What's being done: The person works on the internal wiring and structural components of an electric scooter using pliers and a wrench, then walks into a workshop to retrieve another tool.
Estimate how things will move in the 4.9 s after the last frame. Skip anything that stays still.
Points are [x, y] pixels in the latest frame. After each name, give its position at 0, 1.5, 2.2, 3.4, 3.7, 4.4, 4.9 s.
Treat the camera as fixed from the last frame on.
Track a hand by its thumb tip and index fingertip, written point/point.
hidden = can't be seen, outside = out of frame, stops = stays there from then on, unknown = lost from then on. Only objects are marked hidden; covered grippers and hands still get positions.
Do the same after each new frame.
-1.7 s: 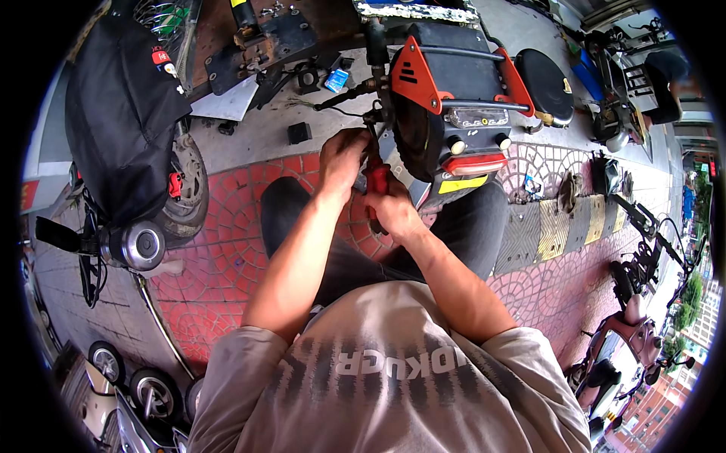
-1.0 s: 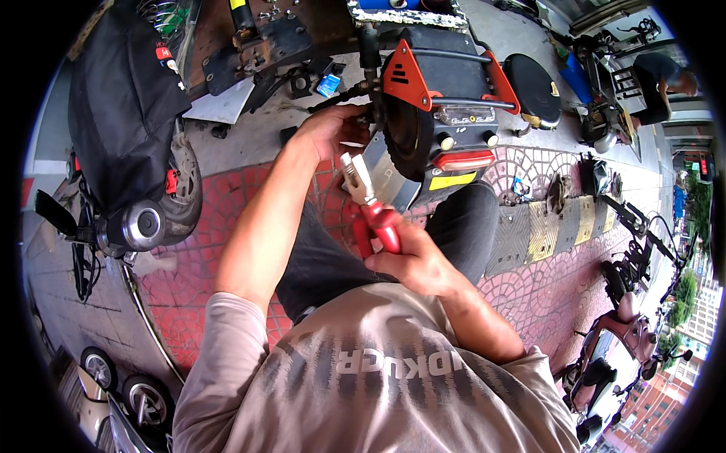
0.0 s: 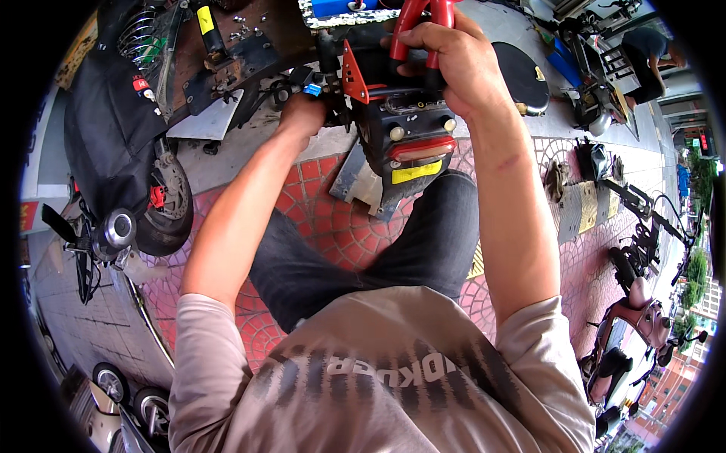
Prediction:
red-handled pliers: [427, 11] [436, 5] [426, 6] [436, 9] [444, 44] [359, 162] [358, 167]
left hand: [333, 101]/[333, 103] [330, 123]/[342, 115] [341, 110]/[348, 111] [336, 112]/[335, 110] [331, 117]/[340, 112] [352, 145]/[342, 116] [353, 145]/[340, 117]
right hand: [416, 33]/[412, 19] [421, 34]/[416, 19] [418, 35]/[409, 23] [428, 29]/[418, 14] [409, 112]/[397, 50] [343, 190]/[354, 170] [353, 204]/[362, 175]

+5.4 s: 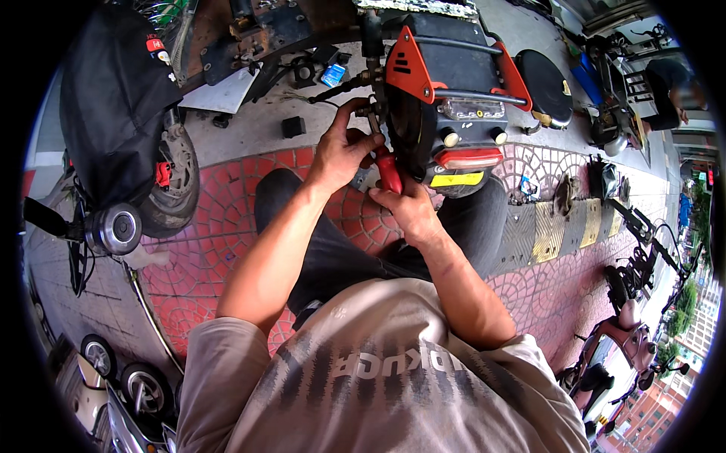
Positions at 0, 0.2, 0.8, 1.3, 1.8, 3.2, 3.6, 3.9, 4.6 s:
red-handled pliers: [385, 161] [382, 164] [378, 164] [363, 151] [393, 182] outside stops
left hand: [381, 138]/[367, 105] [379, 139]/[366, 105] [374, 136]/[365, 102] [352, 97]/[361, 104] [367, 89]/[371, 88] [377, 122]/[383, 122] [377, 111]/[380, 115] stops
right hand: [374, 190]/[382, 168] [373, 196]/[379, 183] [374, 195]/[373, 195] [354, 180]/[357, 173] [397, 250]/[379, 198] [500, 38]/[489, 14] [495, 37]/[486, 19] stops

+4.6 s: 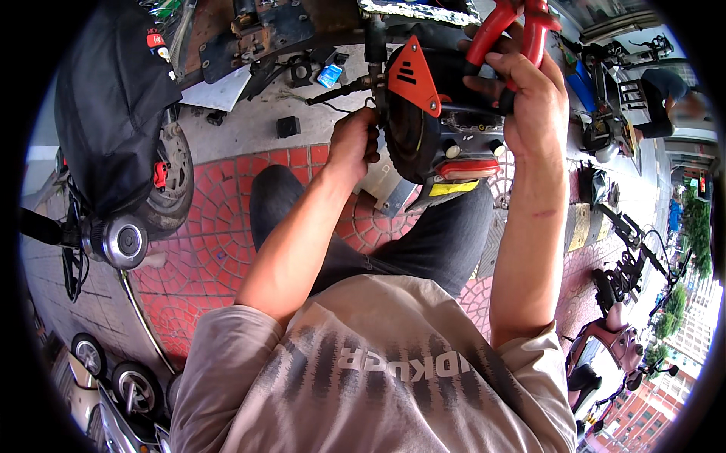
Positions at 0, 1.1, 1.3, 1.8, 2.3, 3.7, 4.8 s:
red-handled pliers: [520, 16] [518, 18] [516, 18] [574, 59] [485, 167] hidden hidden
small metal scooter part: hidden hidden hidden [351, 167] [539, 112] [531, 67] [547, 74]
left hand: [375, 115]/[377, 120] [376, 117]/[374, 121] [370, 126]/[371, 129] [359, 127]/[360, 128] [546, 112]/[541, 108] [526, 65]/[532, 50] [548, 76]/[534, 66]
right hand: [500, 52]/[493, 35] [497, 52]/[492, 34] [503, 50]/[491, 31] [572, 80]/[553, 55] [478, 168]/[481, 173] [546, 77]/[532, 70] [558, 87]/[557, 74]

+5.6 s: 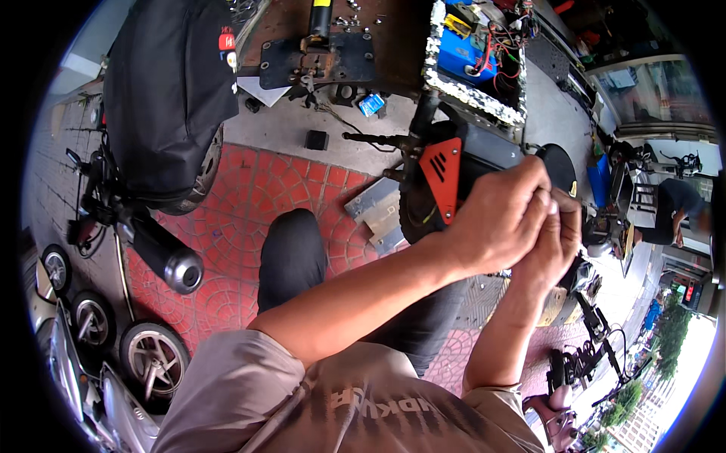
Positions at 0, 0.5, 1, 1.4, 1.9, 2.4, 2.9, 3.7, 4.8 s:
small metal scooter part: [552, 197] [554, 324] hidden hidden hidden hidden hidden hidden hidden
left hand: [544, 192]/[538, 190] [486, 311]/[488, 293] [191, 297]/[193, 309] [501, 271]/[485, 275] [463, 189]/[446, 214] [594, 15]/[591, 20] [548, 22]/[550, 30] outside unknown
right hand: [549, 203]/[548, 195] [551, 336]/[555, 328] outside [618, 343]/[612, 347] [632, 297]/[627, 306] [658, 258]/[657, 264] [637, 64]/[637, 68] outside outside

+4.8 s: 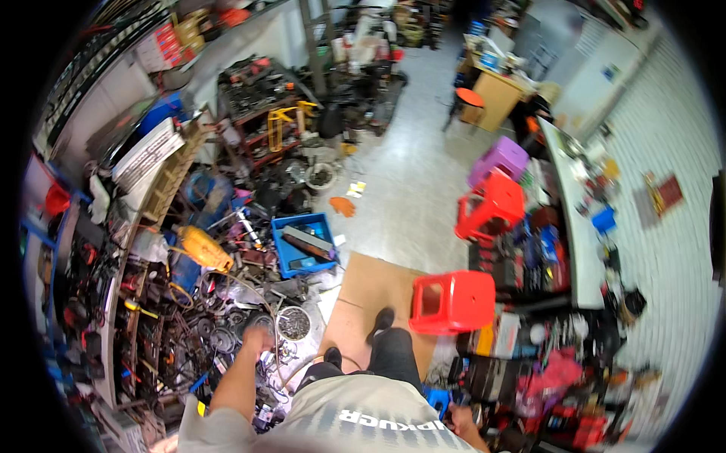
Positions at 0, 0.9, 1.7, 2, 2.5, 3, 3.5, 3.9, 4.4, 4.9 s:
left hand: [264, 329]/[268, 330] [302, 262]/[305, 263] [369, 240]/[372, 242] [375, 234]/[377, 236] [385, 225]/[387, 228] [389, 224]/[390, 227] [390, 223]/[389, 227] [386, 223]/[384, 229] [378, 223]/[377, 231] [388, 221]/[390, 227]
right hand: [449, 405]/[446, 411] [422, 163]/[425, 168] [266, 118]/[265, 118] [267, 126]/[260, 116] [272, 131]/[260, 117] [273, 131]/[260, 118] [272, 131]/[260, 117] [271, 132]/[260, 118] [264, 133]/[266, 133] [261, 140]/[264, 141]

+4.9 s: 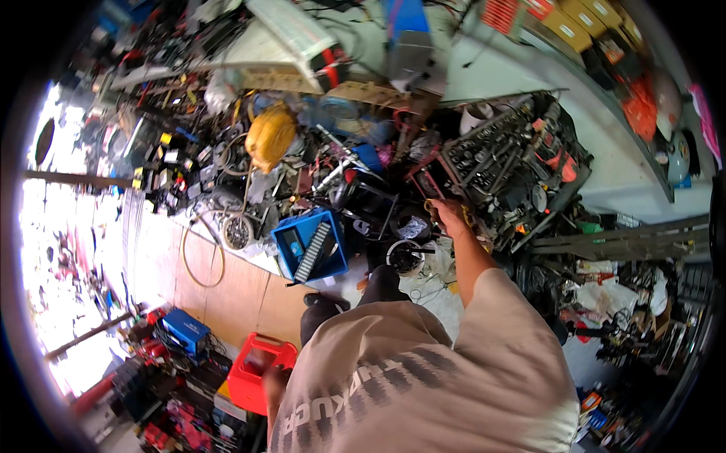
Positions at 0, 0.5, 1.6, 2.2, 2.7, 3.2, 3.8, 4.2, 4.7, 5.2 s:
left hand: [281, 367]/[282, 364] [248, 373]/[255, 373] [158, 325]/[160, 325] [123, 271]/[128, 271] [111, 243]/[113, 243] [115, 248]/[118, 248] [125, 252]/[127, 254] [113, 207]/[116, 207] [121, 171]/[126, 170] [125, 128]/[129, 128]
right hand: [432, 201]/[432, 205] [380, 269]/[385, 274] [160, 189]/[166, 190] [187, 227]/[195, 233] [171, 214]/[181, 218] [211, 208]/[218, 213] [172, 172]/[174, 177] [155, 187]/[158, 193] [133, 216]/[139, 218] [166, 341]/[166, 339]

